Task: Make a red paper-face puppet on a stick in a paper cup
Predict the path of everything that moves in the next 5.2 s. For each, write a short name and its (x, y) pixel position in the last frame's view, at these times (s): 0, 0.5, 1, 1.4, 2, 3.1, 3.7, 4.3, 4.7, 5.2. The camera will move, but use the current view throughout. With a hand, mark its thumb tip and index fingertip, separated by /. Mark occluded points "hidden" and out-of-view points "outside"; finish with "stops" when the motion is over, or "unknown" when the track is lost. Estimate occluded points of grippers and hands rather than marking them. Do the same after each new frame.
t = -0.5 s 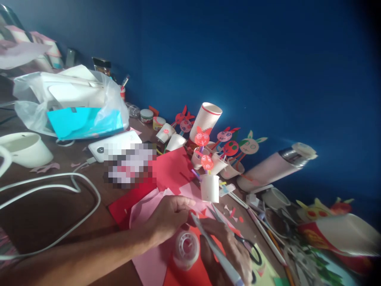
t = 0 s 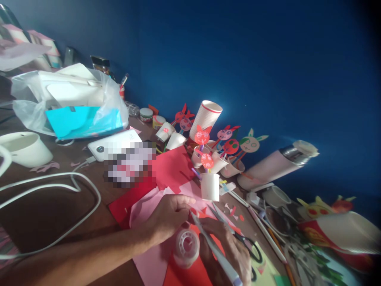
white marker pen: (215, 249) (221, 249) (227, 250) (215, 252) (216, 252) (233, 256) (229, 277) stops
small red paper cutout: (190, 216) (192, 216) (192, 212) (193, 212) (192, 211) (192, 209) (193, 210) (198, 204) (217, 198) (216, 199)
left hand: (191, 213)/(197, 202) (192, 212)/(197, 202) (191, 212)/(195, 201) (190, 215)/(195, 200) (190, 214)/(197, 203) (190, 208)/(192, 197) (194, 209)/(194, 197) (193, 201)/(196, 194) (198, 174)/(195, 176) (200, 170)/(198, 175)
right hand: (213, 150)/(209, 147) (211, 147)/(207, 146) (216, 146)/(202, 150) (212, 215)/(205, 203) (203, 243)/(200, 226) (224, 239)/(212, 226) (216, 216)/(214, 207) (206, 205)/(210, 191) (226, 196)/(231, 184) (226, 197)/(231, 185)

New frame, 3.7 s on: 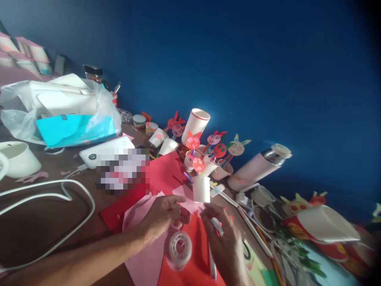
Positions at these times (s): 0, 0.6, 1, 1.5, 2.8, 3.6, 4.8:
paper cup with red face puppet and straw arms: (201, 188) (201, 188) (201, 188) (200, 192) (189, 216) (190, 211) (183, 235)
small red paper cutout: (186, 213) (190, 207) (207, 199) (205, 200) (194, 185) hidden (196, 203)
left hand: (186, 212)/(186, 201) (185, 203)/(188, 197) (190, 178)/(187, 180) (191, 174)/(190, 179) (198, 185)/(195, 194) (194, 188)/(201, 190) (199, 205)/(202, 212)
right hand: (207, 217)/(205, 208) (197, 206)/(200, 193) (214, 197)/(220, 186) (214, 198)/(219, 187) (202, 185)/(202, 167) (213, 192)/(203, 185) (226, 199)/(226, 202)

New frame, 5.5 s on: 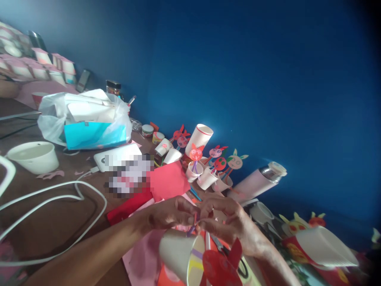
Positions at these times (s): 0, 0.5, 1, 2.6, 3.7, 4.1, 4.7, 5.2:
paper cup with red face puppet and straw arms: (183, 256) (183, 254) (178, 259) (171, 274) (183, 258) (185, 256) (188, 252) (190, 242)
small red paper cutout: (196, 216) (197, 219) (195, 233) (194, 256) (200, 222) (201, 220) (203, 219) (202, 210)
left hand: (194, 222)/(198, 230) (196, 224)/(197, 233) (194, 238)/(197, 242) (192, 255)/(196, 263) (198, 225)/(199, 234) (200, 225)/(201, 233) (203, 222)/(205, 227) (204, 213)/(205, 219)
right hand: (198, 221)/(203, 228) (200, 222)/(208, 230) (197, 236)/(199, 225) (210, 253)/(196, 240) (208, 227)/(208, 234) (208, 223)/(209, 229) (208, 220)/(207, 227) (216, 211)/(209, 210)

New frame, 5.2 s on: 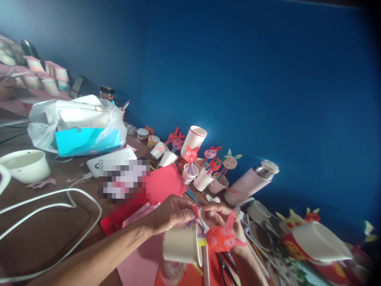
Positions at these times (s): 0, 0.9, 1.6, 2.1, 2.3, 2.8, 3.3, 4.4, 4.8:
paper cup with red face puppet and straw arms: (184, 245) (188, 234) (187, 229) (187, 230) (187, 229) (187, 229) (188, 232) (190, 233) (188, 230)
left hand: (198, 215)/(199, 220) (199, 213)/(202, 213) (198, 206)/(204, 207) (196, 207)/(201, 207) (196, 206)/(201, 207) (196, 207)/(202, 208) (196, 211)/(199, 208) (198, 209)/(202, 208) (193, 203)/(194, 204)
right hand: (210, 212)/(203, 212) (203, 213)/(199, 207) (200, 207)/(198, 206) (200, 207)/(197, 206) (198, 208)/(198, 208) (199, 210)/(196, 204) (202, 211)/(196, 208) (202, 209)/(197, 205) (201, 206)/(199, 195)

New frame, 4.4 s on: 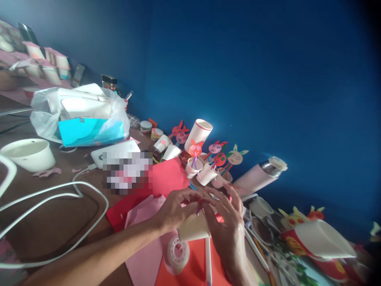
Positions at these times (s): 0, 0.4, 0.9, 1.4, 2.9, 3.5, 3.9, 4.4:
paper cup with red face puppet and straw arms: (195, 226) (192, 223) (196, 208) (198, 210) (200, 197) (201, 197) (206, 200) (199, 199)
small red paper cutout: hidden (196, 200) (188, 179) hidden hidden hidden hidden hidden
left hand: (203, 203)/(207, 202) (198, 197)/(199, 198) (189, 181)/(188, 180) (188, 185)/(190, 184) (198, 203)/(201, 187) (199, 204)/(204, 190) (200, 204)/(205, 192) (199, 205)/(198, 192)
right hand: (207, 204)/(201, 199) (206, 201)/(204, 189) (213, 211)/(222, 197) (201, 214)/(220, 192) (247, 204)/(245, 193) (208, 210)/(203, 200) (208, 207)/(205, 199) (199, 208)/(196, 200)

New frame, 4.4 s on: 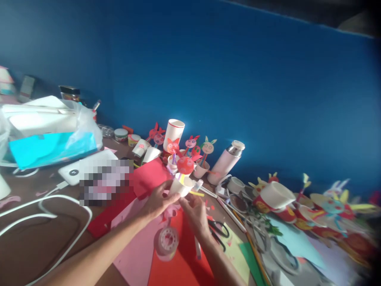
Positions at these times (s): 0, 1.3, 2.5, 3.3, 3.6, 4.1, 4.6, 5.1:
white marker pen: (198, 245) (198, 245) (194, 243) hidden hidden hidden (204, 235) (204, 235)
paper cup with red face puppet and straw arms: (180, 188) (147, 155) (143, 163) (139, 160) (139, 162) (166, 192) (165, 190) (170, 187)
left hand: (180, 193)/(179, 184) (146, 162)/(142, 154) (140, 170)/(139, 161) (138, 168)/(136, 159) (137, 167)/(137, 159) (162, 196)/(164, 187) (161, 194)/(162, 188) (159, 189)/(160, 183)
right hand: (180, 195)/(178, 190) (218, 222)/(216, 219) (193, 216)/(189, 213) (200, 215)/(196, 216) (190, 214)/(188, 217) (172, 206)/(179, 186) (169, 201)/(172, 186) (163, 198)/(163, 191)

